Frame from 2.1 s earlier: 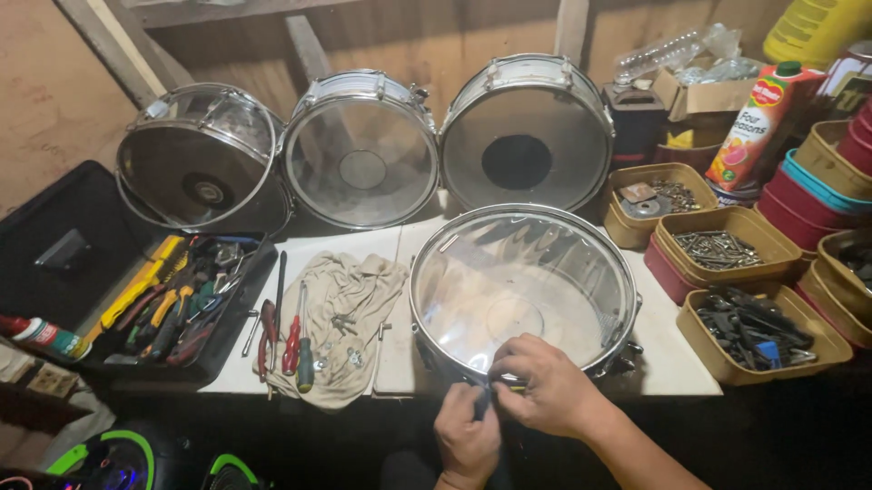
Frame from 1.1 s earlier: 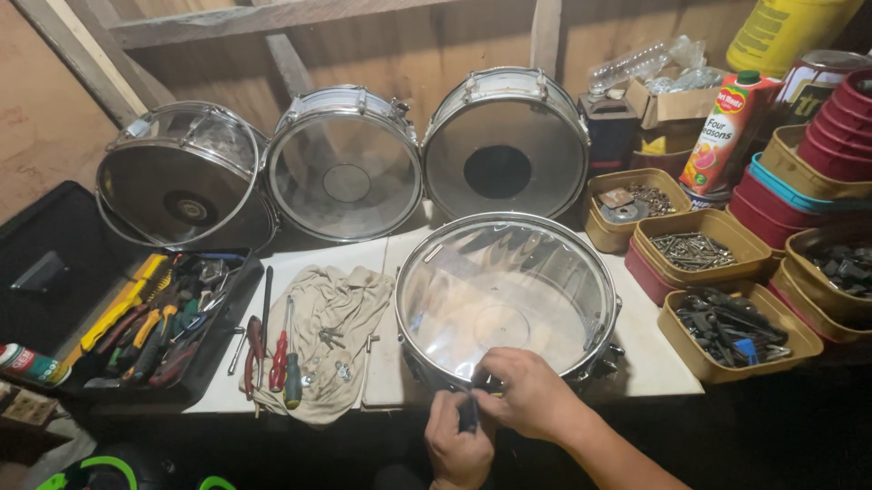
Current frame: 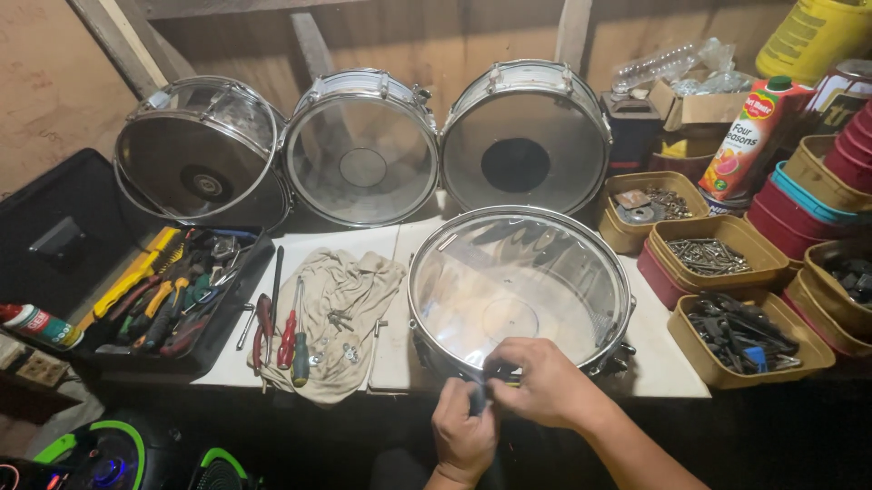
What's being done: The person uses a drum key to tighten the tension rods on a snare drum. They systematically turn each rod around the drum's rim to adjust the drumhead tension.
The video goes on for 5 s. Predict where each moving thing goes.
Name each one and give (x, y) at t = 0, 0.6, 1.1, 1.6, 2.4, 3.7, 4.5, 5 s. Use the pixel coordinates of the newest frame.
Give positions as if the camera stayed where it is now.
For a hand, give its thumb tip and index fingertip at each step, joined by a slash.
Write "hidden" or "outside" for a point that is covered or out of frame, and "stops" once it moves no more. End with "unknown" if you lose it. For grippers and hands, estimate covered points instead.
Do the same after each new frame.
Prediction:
left hand: (492, 389)/(482, 407) (488, 388)/(478, 400) (488, 396)/(478, 387) (480, 368)/(471, 364) (393, 335)/(392, 340) (491, 381)/(491, 376) (489, 383)/(491, 375) (488, 381)/(491, 388)
right hand: (491, 381)/(487, 370) (481, 382)/(494, 373) (481, 381)/(490, 377) (516, 349)/(519, 341) (565, 364)/(570, 370) (487, 372)/(492, 368) (483, 373)/(490, 367) (485, 373)/(498, 365)

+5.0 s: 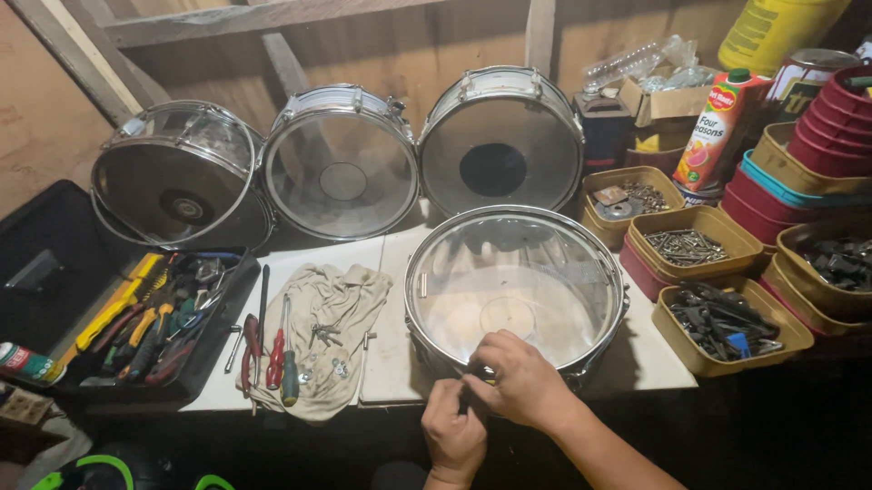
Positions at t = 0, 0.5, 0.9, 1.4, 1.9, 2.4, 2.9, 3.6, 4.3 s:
left hand: (470, 387)/(474, 394) (470, 384)/(471, 390) (472, 386)/(469, 391) (467, 393)/(469, 389) (470, 392)/(469, 387) (477, 382)/(472, 388) (461, 394)/(472, 373) (323, 317)/(313, 327) (81, 481)/(88, 480)
right hand: (467, 379)/(479, 370) (463, 379)/(483, 372) (464, 376)/(481, 372) (477, 375)/(479, 373) (479, 369)/(478, 364) (475, 377)/(475, 364) (469, 372)/(476, 372) (477, 361)/(481, 353) (472, 362)/(475, 354)

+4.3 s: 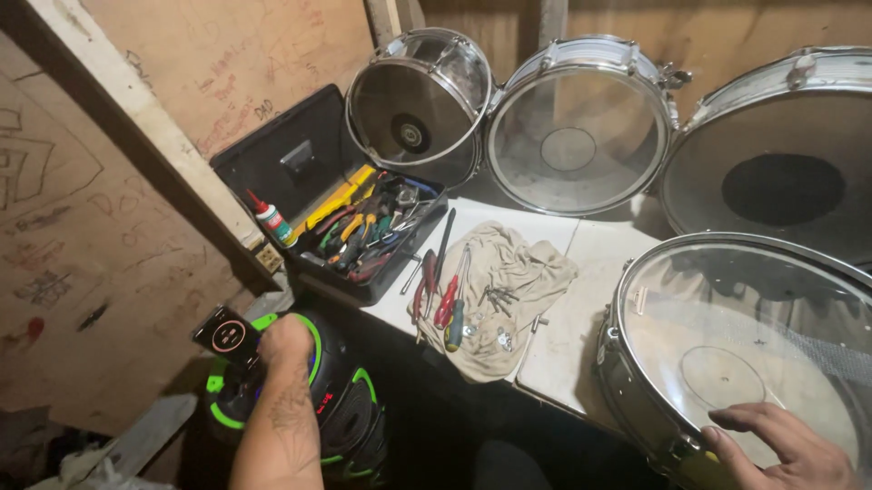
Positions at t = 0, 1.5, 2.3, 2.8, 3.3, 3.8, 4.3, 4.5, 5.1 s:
snare drum with clear head: (747, 365) (747, 365) (747, 365) (747, 365) (788, 366) (782, 370) (797, 378) stops
left hand: (293, 335)/(295, 335) (288, 334)/(289, 335) (291, 339)/(289, 339) (289, 338)/(287, 341) (565, 354)/(566, 338) (666, 433)/(666, 428) (674, 447)/(670, 444) (670, 449)/(688, 439) (678, 446)/(680, 443)
right hand: (704, 424)/(711, 417) (707, 427)/(713, 418) (708, 424)/(716, 418) (706, 428)/(715, 418) (675, 444)/(705, 423) outside (675, 439)/(705, 436) (671, 431)/(689, 428) (668, 435)/(692, 432)

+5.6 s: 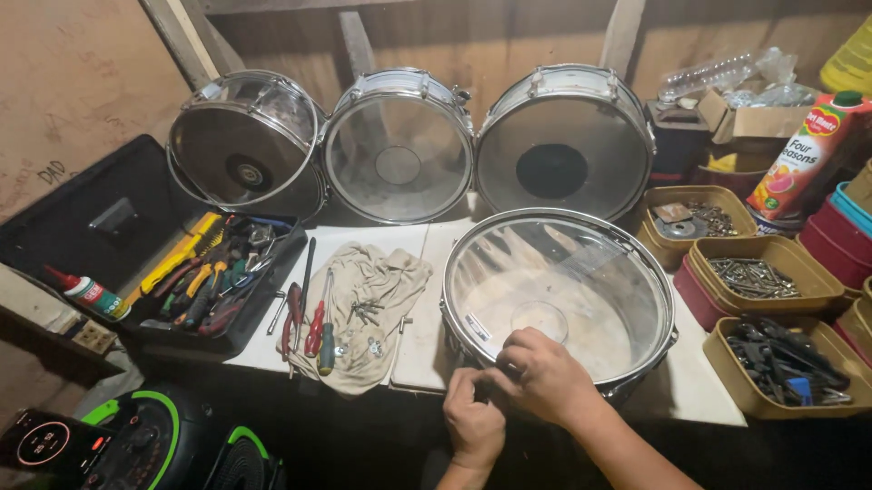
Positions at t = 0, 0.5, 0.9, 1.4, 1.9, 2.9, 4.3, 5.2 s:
left hand: (496, 383)/(493, 382) (490, 392)/(495, 372) (492, 390)/(495, 380) (498, 381)/(494, 386) (494, 385)/(497, 376) (501, 379)/(499, 377) (349, 285)/(348, 288) (494, 384)/(491, 376)
right hand: (485, 370)/(510, 371) (498, 379)/(491, 367) (496, 377)/(493, 366) (490, 372)/(513, 371) (498, 374)/(492, 366) (500, 374)/(513, 373) (510, 394)/(517, 361) (543, 364)/(545, 358)

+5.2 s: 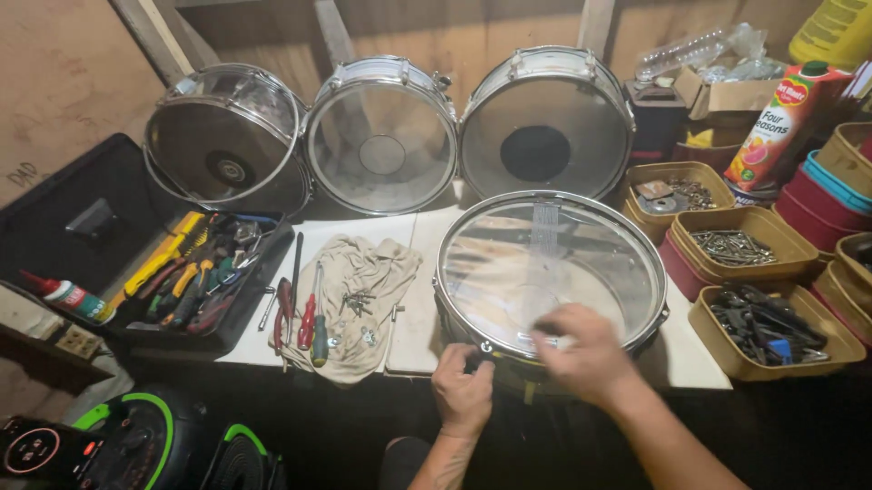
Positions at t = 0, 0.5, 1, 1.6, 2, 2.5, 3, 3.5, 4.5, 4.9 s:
right hand: (532, 338)/(533, 332) (478, 342)/(498, 344) (478, 345)/(489, 343) (477, 345)/(496, 352) (481, 345)/(489, 345) (480, 343)/(497, 349) (484, 346)/(498, 351) (486, 348)/(493, 351) (489, 343)/(490, 333) (489, 346)/(493, 343)

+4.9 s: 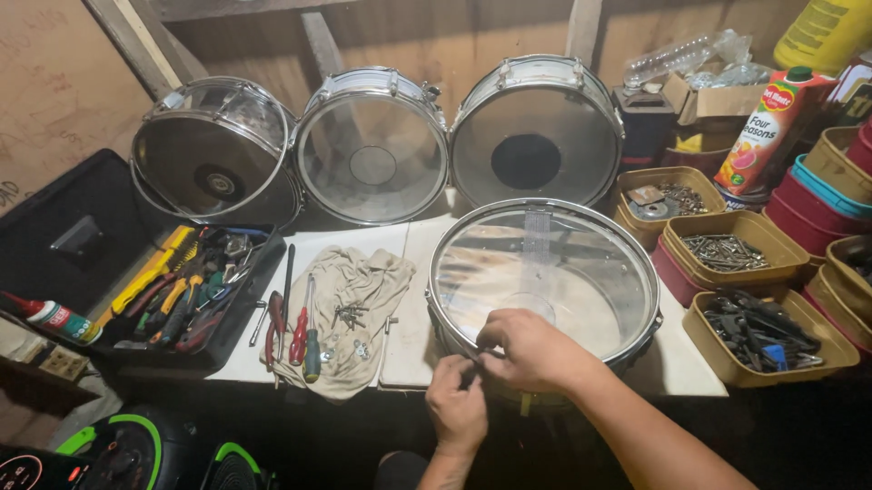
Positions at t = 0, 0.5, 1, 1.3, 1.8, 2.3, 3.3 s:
left hand: (477, 375)/(478, 366) (480, 372)/(477, 369) (479, 362)/(478, 371) (472, 378)/(476, 365) (481, 362)/(480, 357) (483, 367)/(477, 366) (447, 336)/(442, 334)
right hand: (481, 360)/(485, 355) (472, 364)/(491, 351) (473, 354)/(501, 352) (473, 364)/(489, 368) (472, 355)/(499, 350) (488, 369)/(494, 360) (504, 327)/(506, 317)

